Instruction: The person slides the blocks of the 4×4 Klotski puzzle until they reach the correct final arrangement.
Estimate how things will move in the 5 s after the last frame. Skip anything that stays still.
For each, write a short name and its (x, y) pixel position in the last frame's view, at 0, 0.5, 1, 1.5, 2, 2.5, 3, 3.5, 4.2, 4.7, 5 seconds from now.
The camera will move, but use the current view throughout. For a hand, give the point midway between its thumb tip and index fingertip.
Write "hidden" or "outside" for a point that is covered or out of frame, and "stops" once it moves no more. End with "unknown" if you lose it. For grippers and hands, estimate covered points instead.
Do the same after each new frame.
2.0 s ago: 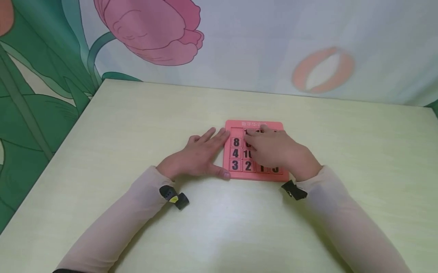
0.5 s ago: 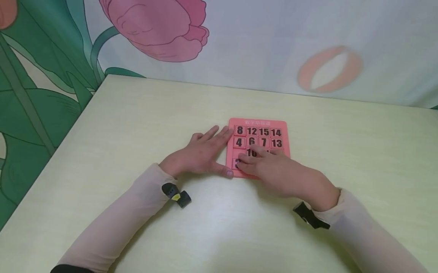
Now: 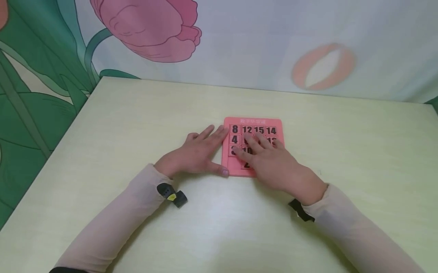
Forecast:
number 2 tile: (246, 165) (238, 163) (233, 163) stops
number 1 tile: hidden hidden (260, 164) (245, 164) stops
number 5 tile: (274, 165) (274, 165) (274, 165) (274, 165) (260, 164) stops
number 9 tile: hidden (272, 152) (272, 152) (272, 152) (272, 152) (273, 153) (273, 166) stops
number 13 tile: (272, 141) (272, 141) (272, 141) (272, 141) (272, 141) (272, 141) (272, 141) (272, 152) hidden hidden hidden
right hand: (244, 156) (245, 173) (247, 176) (244, 175) (247, 181) (259, 165) (264, 159) (262, 159) (255, 146) (255, 139) (254, 139)

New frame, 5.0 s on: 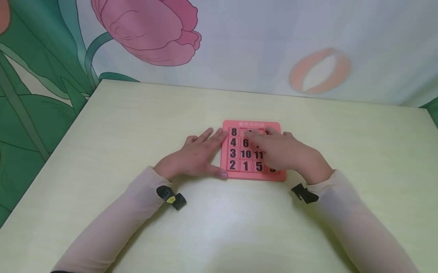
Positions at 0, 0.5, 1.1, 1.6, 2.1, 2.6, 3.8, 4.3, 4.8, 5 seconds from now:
number 8 tile: (234, 132) (235, 131) (246, 132) stops
number 4 tile: (233, 143) (233, 143) (233, 141) (234, 132) stops
number 3 tile: (233, 153) (233, 153) (233, 153) (233, 153) (233, 142) stops
number 2 tile: (232, 165) (232, 165) (232, 165) (232, 165) (232, 165) (232, 153) stops
number 5 tile: (259, 167) (259, 167) (259, 167) (259, 167) (259, 167) (259, 167) (259, 167) (258, 166) (258, 167) (250, 166)
right hand: (252, 142) (239, 141) (240, 145) (242, 151) (238, 161) (240, 155) (254, 162) (263, 170) (269, 170) (264, 170)

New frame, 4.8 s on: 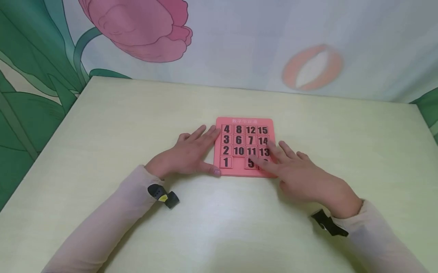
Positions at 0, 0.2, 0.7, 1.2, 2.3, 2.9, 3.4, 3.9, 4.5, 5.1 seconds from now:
number 8 tile: (239, 130) (239, 130) (239, 130) (239, 130) (239, 130) (239, 130) (241, 129) (251, 128) (240, 129) hidden
number 5 tile: (251, 163) (243, 163) (239, 162) stops
number 9 tile: (265, 163) (265, 163) (265, 163) (253, 163) stops
number 13 tile: (264, 152) (264, 152) (264, 152) (264, 152) (264, 164) stops
number 15 tile: (263, 130) (263, 130) (263, 130) (263, 130) (263, 130) (263, 140) hidden hidden hidden hidden
number 12 tile: (250, 130) (250, 130) (250, 130) (250, 130) (250, 130) (250, 130) (254, 130) (263, 129) stops
right hand: (262, 166) (257, 166) (253, 175) (248, 166) (248, 157) (246, 155) (241, 154) (241, 154) (231, 151) (223, 141)

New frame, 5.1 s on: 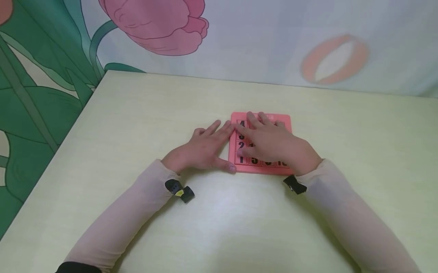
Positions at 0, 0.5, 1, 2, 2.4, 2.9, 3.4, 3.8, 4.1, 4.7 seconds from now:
number 4 tile: (242, 124) (256, 125) stops
number 3 tile: (242, 136) (240, 135) (244, 125) stops
number 2 tile: (242, 146) (242, 146) (241, 146) (242, 136) stops
number 1 tile: (242, 159) (242, 159) (242, 159) (241, 146) stops
number 5 tile: (255, 160) (255, 160) (255, 160) (255, 160) (254, 158) (242, 160) stops
number 9 tile: (268, 162) (268, 162) (268, 162) (268, 162) (268, 160) (268, 158) (259, 158) (255, 162) stops
number 13 tile: (282, 163) (282, 163) (282, 163) (282, 163) (282, 163) (282, 163) (282, 163) (282, 163) (281, 162) (269, 163)
right hand: (238, 138) (248, 142) (250, 144) (253, 149) (263, 161) (268, 163) (269, 163) (271, 162) (293, 164) (279, 171)

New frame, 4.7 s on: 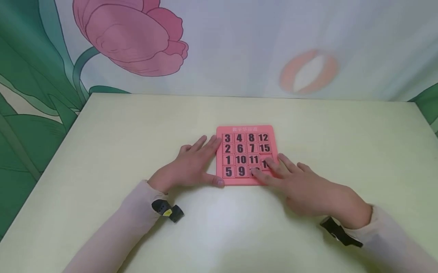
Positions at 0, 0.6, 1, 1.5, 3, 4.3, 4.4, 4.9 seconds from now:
number 8 tile: (251, 137) (251, 137) (251, 137) (251, 138) hidden (261, 136) stops
number 1 tile: (229, 160) (229, 160) (229, 160) (229, 160) (229, 160) (226, 159) (226, 158) (227, 147)
number 13 tile: (255, 171) (240, 174) stops
number 14 tile: (267, 163) (267, 172) (267, 172) (267, 172) (267, 172) hidden hidden hidden
number 15 tile: (265, 148) (265, 151) (265, 160) stops
right hand: (265, 179) (258, 165) (255, 154) (248, 157) (244, 144) (237, 154) (238, 159) (240, 162)

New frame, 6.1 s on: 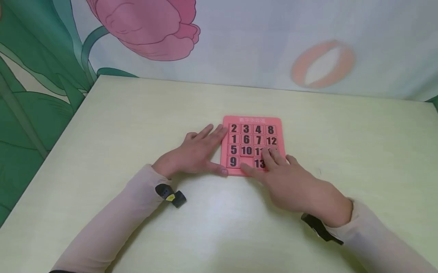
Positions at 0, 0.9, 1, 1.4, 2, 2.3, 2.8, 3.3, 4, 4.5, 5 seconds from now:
number 8 tile: (271, 130) (271, 130) (271, 130) (271, 130) (271, 130) (270, 140) hidden hidden hidden hidden hidden
number 4 tile: (259, 130) (259, 130) (259, 130) (259, 130) (259, 130) (259, 130) (270, 130) stops
number 3 tile: (246, 129) (246, 129) (246, 129) (246, 129) (246, 129) (246, 129) (246, 129) (258, 129) stops
number 2 tile: (234, 128) (234, 128) (234, 128) (234, 128) (234, 128) (234, 128) (234, 128) (234, 128) (244, 128) stops
number 1 tile: (234, 139) (234, 139) (234, 139) (234, 139) (234, 139) (234, 139) (234, 139) (234, 139) (234, 139) (234, 130) (234, 128)
number 15 tile: hidden (272, 152) (272, 152) (273, 162) hidden hidden hidden hidden hidden (272, 164) (272, 164)
right hand: (251, 172) (242, 175) (247, 169) (248, 175) (249, 153) (245, 161) (249, 144) (241, 145) (240, 141) (232, 136) (229, 140)

